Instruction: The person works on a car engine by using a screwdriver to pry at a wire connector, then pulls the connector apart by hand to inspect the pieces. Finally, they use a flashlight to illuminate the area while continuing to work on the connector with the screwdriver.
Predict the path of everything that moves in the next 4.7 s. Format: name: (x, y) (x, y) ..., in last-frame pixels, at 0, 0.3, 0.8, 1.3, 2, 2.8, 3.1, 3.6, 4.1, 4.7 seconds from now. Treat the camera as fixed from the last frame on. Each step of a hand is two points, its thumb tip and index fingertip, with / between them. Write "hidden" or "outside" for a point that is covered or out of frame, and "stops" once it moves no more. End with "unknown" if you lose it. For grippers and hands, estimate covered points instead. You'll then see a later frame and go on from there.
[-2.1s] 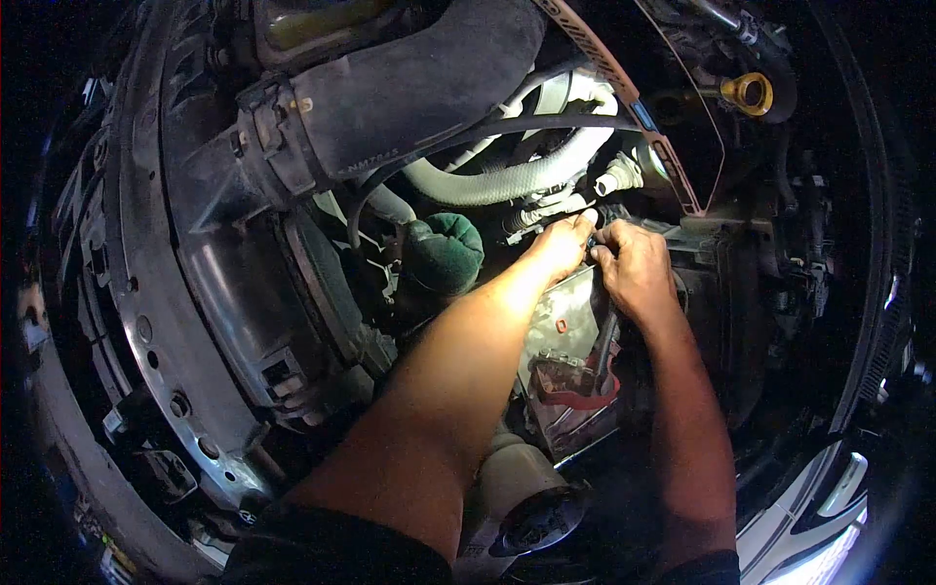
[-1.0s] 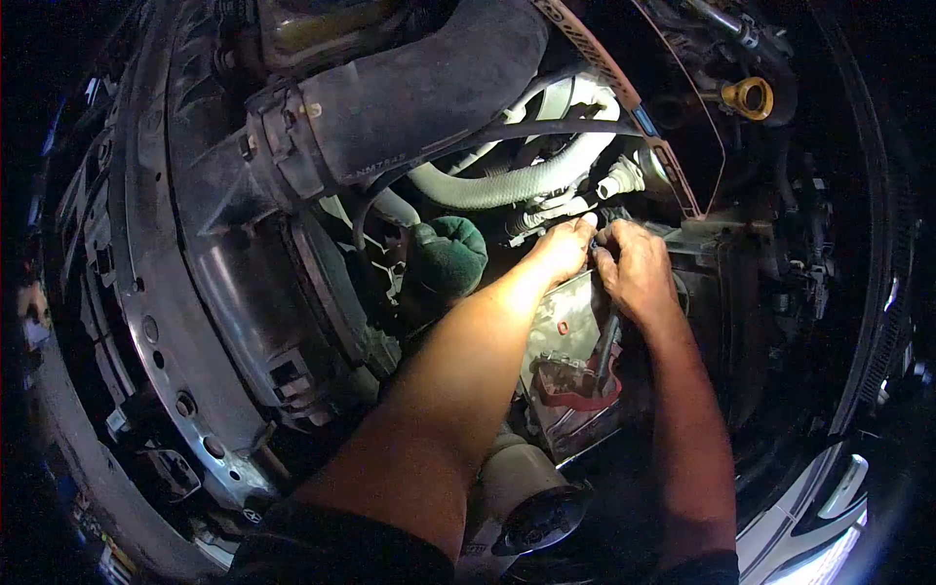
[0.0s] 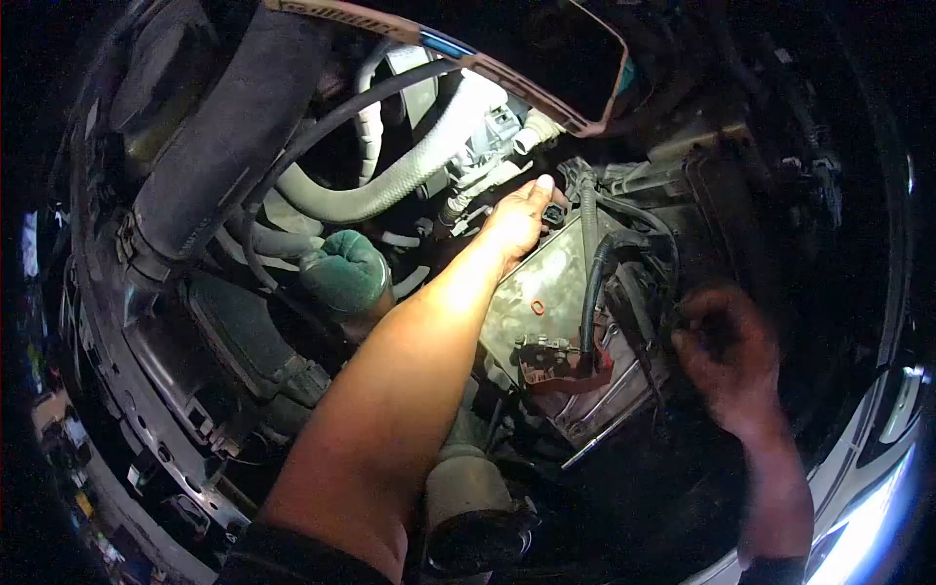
right hand: (679, 343)/(688, 314) (672, 348)/(680, 311) (664, 345)/(667, 308) (663, 337)/(660, 304) (667, 343)/(659, 308) (667, 342)/(663, 309) (647, 359)/(639, 328) (583, 211)/(577, 191) (591, 208)/(579, 192) (591, 204)/(577, 189)

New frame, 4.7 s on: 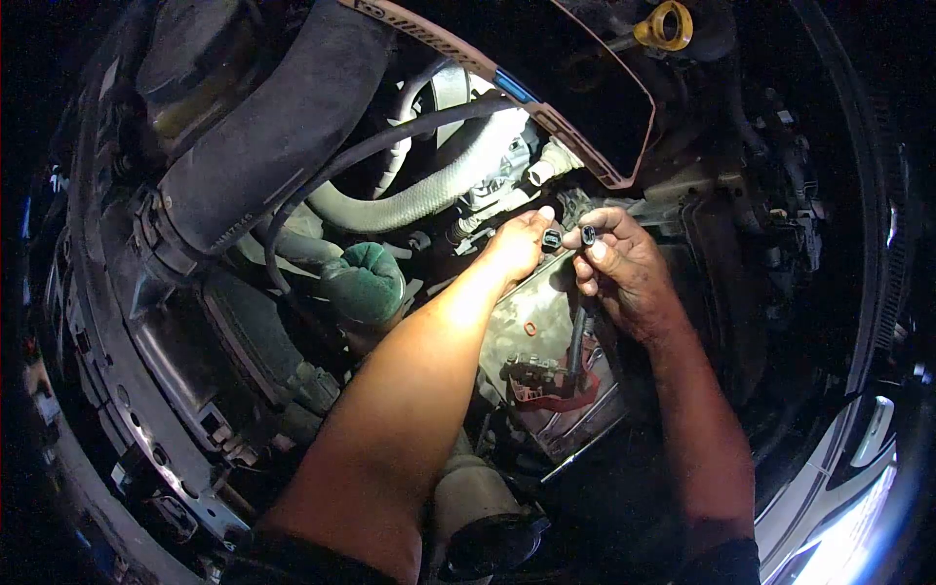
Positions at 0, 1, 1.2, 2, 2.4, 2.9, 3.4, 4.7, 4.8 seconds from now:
small black connector cap: (589, 234) (590, 229) (596, 231) (586, 229) (565, 233) stops
right hand: (595, 239)/(582, 223) (593, 238)/(587, 219) (601, 238)/(590, 219) (585, 239)/(581, 228) (570, 241)/(581, 232) (561, 241)/(572, 233) (559, 244)/(570, 233) (565, 236)/(568, 232) (568, 235)/(566, 225)

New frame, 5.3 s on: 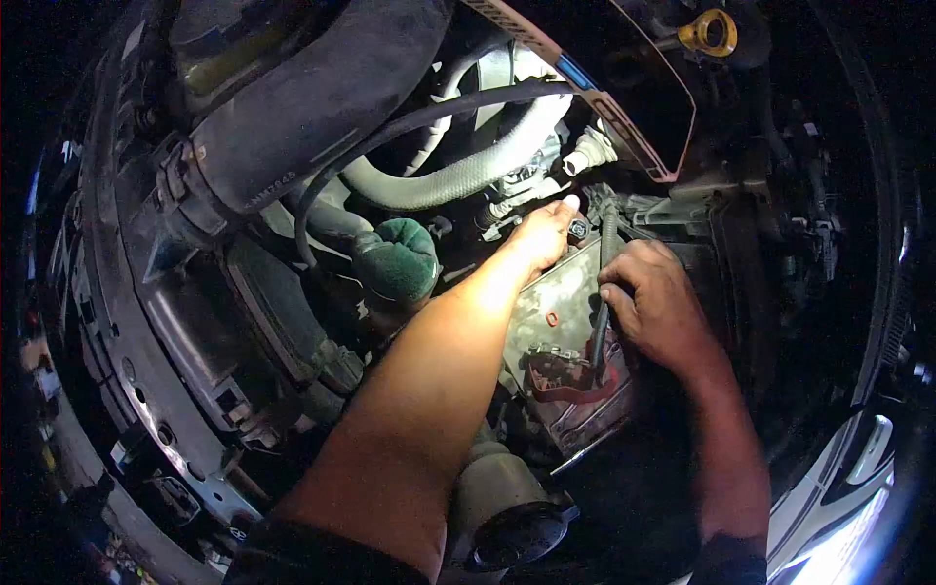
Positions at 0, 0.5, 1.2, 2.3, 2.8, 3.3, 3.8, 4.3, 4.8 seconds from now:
small orange seal ring: (551, 317) hidden hidden (581, 231) (581, 232) hidden hidden hidden hidden
right hand: (611, 292)/(615, 278) (559, 322)/(572, 307) (588, 242)/(599, 240) (590, 240)/(592, 229) (590, 240)/(593, 228) (587, 238)/(596, 226) (589, 232)/(599, 219) (589, 231)/(598, 223) (587, 248)/(592, 227)

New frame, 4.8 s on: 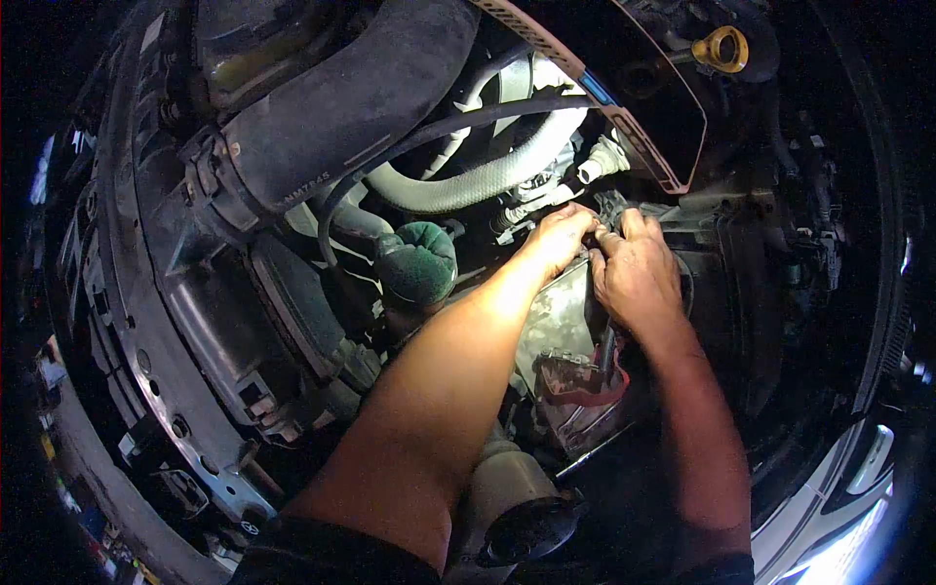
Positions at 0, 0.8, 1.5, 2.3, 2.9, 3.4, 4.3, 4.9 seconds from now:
black wire connector: (591, 237) (588, 237) (592, 235) (589, 226) (581, 218) (587, 216) stops
right hand: (598, 255)/(603, 234) (601, 258)/(600, 229) (608, 259)/(606, 229) (602, 221)/(602, 212) (600, 224)/(611, 212) (605, 222)/(602, 207) (600, 224)/(605, 211) (611, 218)/(610, 207)

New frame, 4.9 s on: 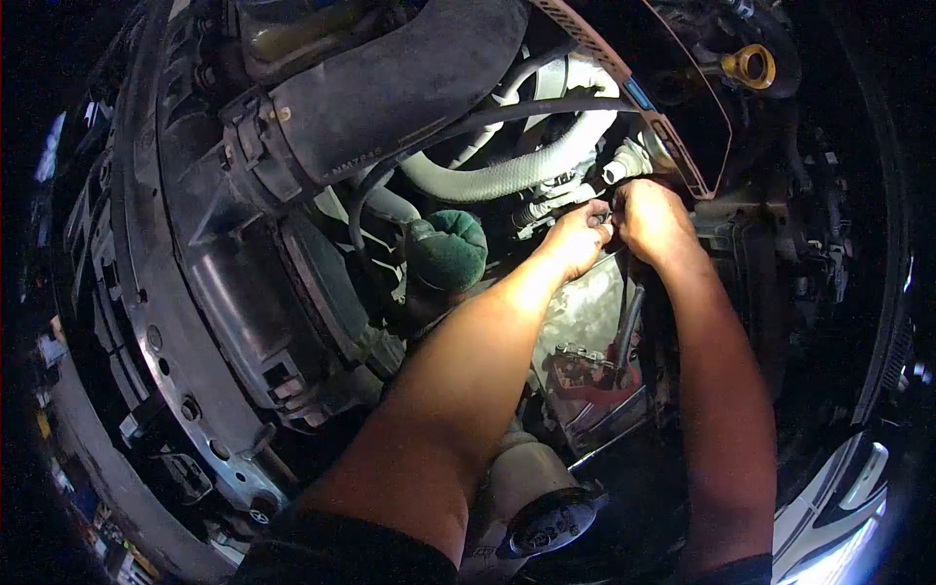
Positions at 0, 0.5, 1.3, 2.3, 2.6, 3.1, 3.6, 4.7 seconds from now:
black wire connector: (608, 218) (610, 221) (611, 234) stops
dark-handled screwdriver with metal cap: hidden hidden (656, 330) (665, 355) (726, 358) (701, 374) (657, 353) (693, 314)
left hand: (607, 229)/(601, 210) (605, 216)/(611, 213) (612, 222)/(617, 230) (615, 220)/(621, 218) (616, 228)/(616, 220) stops
right hand: (628, 220)/(628, 208) (630, 230)/(625, 216) (652, 389)/(669, 358) (663, 399)/(672, 378) (684, 383)/(694, 358) (672, 318)/(686, 300) (632, 308)/(652, 284) (656, 286)/(669, 266)

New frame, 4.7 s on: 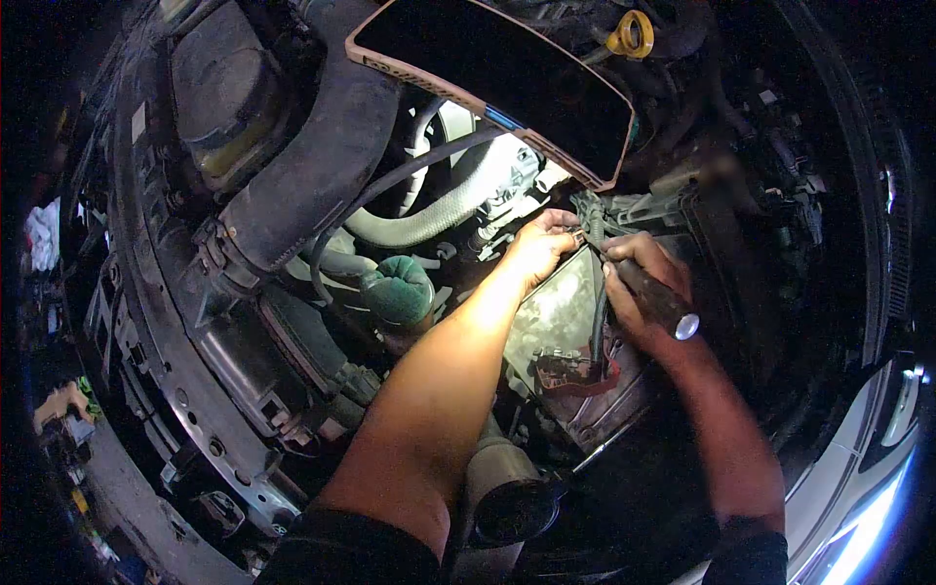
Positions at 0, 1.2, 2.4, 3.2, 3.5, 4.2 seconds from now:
dark-handled screwdriver with metal cap: (654, 297) (649, 308) (650, 300) (641, 330) (632, 334) (644, 311)
right hand: (611, 278)/(619, 256) (605, 276)/(615, 261) (604, 273)/(610, 256) (604, 286)/(607, 274) (602, 298)/(600, 277) (606, 279)/(607, 264)

